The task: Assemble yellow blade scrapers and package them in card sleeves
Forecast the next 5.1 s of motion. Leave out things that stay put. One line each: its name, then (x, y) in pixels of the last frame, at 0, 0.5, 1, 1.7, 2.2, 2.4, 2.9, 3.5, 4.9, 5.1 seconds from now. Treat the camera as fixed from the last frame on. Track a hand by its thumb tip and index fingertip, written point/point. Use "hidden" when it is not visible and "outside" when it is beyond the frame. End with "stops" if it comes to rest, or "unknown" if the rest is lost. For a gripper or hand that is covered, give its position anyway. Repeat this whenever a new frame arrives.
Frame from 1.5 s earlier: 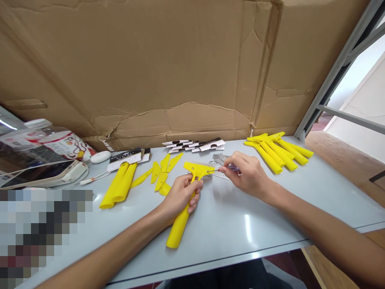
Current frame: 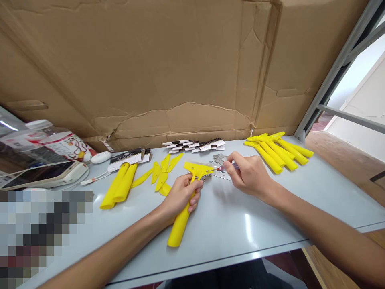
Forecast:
left hand: (206, 180)/(196, 188) (206, 180)/(197, 187) (205, 180)/(196, 190) (205, 182)/(196, 190) (206, 182)/(196, 190) (205, 182)/(197, 190) (205, 183)/(196, 189) (194, 169)/(198, 186) (206, 177)/(204, 178) (206, 177)/(205, 179)
right hand: (225, 163)/(228, 167) (219, 172)/(225, 176) (222, 174)/(221, 172) (222, 171)/(218, 167) (223, 170)/(221, 170) (221, 170)/(223, 171) (224, 172)/(220, 173) (228, 175)/(222, 175) (228, 168)/(224, 168) (226, 170)/(216, 164)

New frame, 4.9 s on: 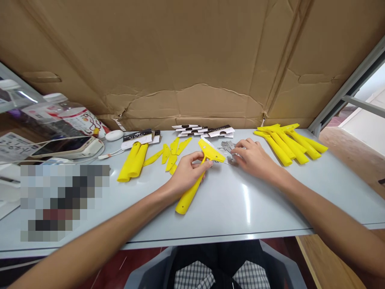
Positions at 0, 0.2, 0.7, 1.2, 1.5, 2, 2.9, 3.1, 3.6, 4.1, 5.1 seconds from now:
yellow scraper: (196, 178) (196, 179) (196, 179) (196, 179) (197, 182) (201, 184) stops
metal scraper blade: hidden hidden hidden hidden (230, 151) (219, 154) (216, 152) stops
left hand: (215, 162)/(213, 163) (215, 163)/(213, 164) (214, 165)/(213, 164) (215, 164)/(212, 164) (218, 166)/(214, 166) (220, 168)/(214, 170) (219, 168)/(216, 167) (219, 170)/(217, 166) (219, 168)/(216, 166) stops
right hand: (236, 155)/(232, 156) (234, 158)/(224, 151) (234, 158)/(232, 163) (235, 156)/(234, 160) (232, 152)/(231, 154) (225, 162)/(224, 164) (236, 164)/(223, 167) stops

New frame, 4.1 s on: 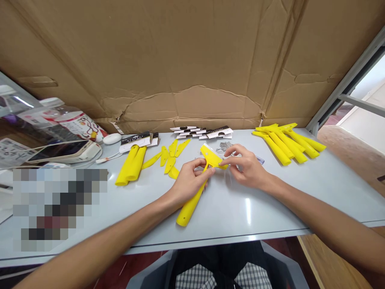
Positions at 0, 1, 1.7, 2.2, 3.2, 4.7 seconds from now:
yellow scraper: (199, 185) (198, 185) (197, 180) (206, 170) (196, 176) (203, 193)
left hand: (218, 169)/(213, 169) (216, 167)/(214, 168) (215, 171)/(206, 151) (210, 174)/(219, 165) (207, 155)/(199, 150) (223, 172)/(213, 167)
right hand: (234, 165)/(221, 167) (233, 166)/(220, 166) (225, 162)/(226, 155) (223, 161)/(225, 156) (220, 162)/(217, 165) (221, 162)/(222, 167)

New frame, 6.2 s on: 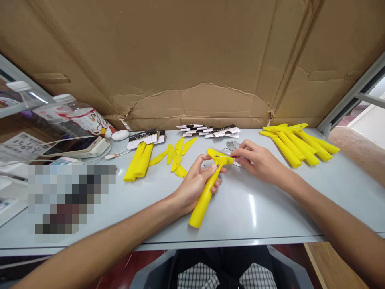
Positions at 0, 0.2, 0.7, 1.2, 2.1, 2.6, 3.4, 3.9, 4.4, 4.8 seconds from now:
purple and red screwdriver: (239, 158) (238, 157) (239, 157) (237, 161) (247, 160) (244, 159) (245, 161) (245, 159) (244, 162) (243, 164)
right hand: (238, 158)/(231, 156) (237, 158)/(230, 156) (237, 158)/(232, 155) (239, 163)/(236, 166) (245, 155)/(248, 149) (243, 157)/(244, 156) (242, 159)/(245, 154) (242, 156)/(247, 153) (240, 161)/(245, 159) (239, 160)/(243, 161)

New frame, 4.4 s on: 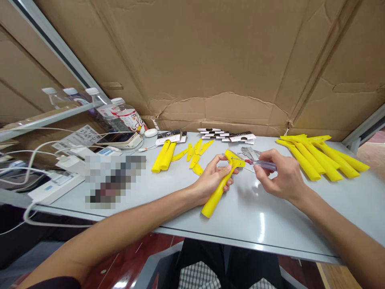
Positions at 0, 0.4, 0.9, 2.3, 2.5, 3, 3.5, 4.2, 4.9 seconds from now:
right hand: (255, 166)/(260, 164) (254, 164)/(258, 166) (253, 166)/(255, 165) (255, 169)/(255, 164) (254, 169)/(254, 166) (258, 169)/(259, 169) (257, 170)/(260, 167) (260, 158)/(258, 160) (257, 165)/(254, 160)

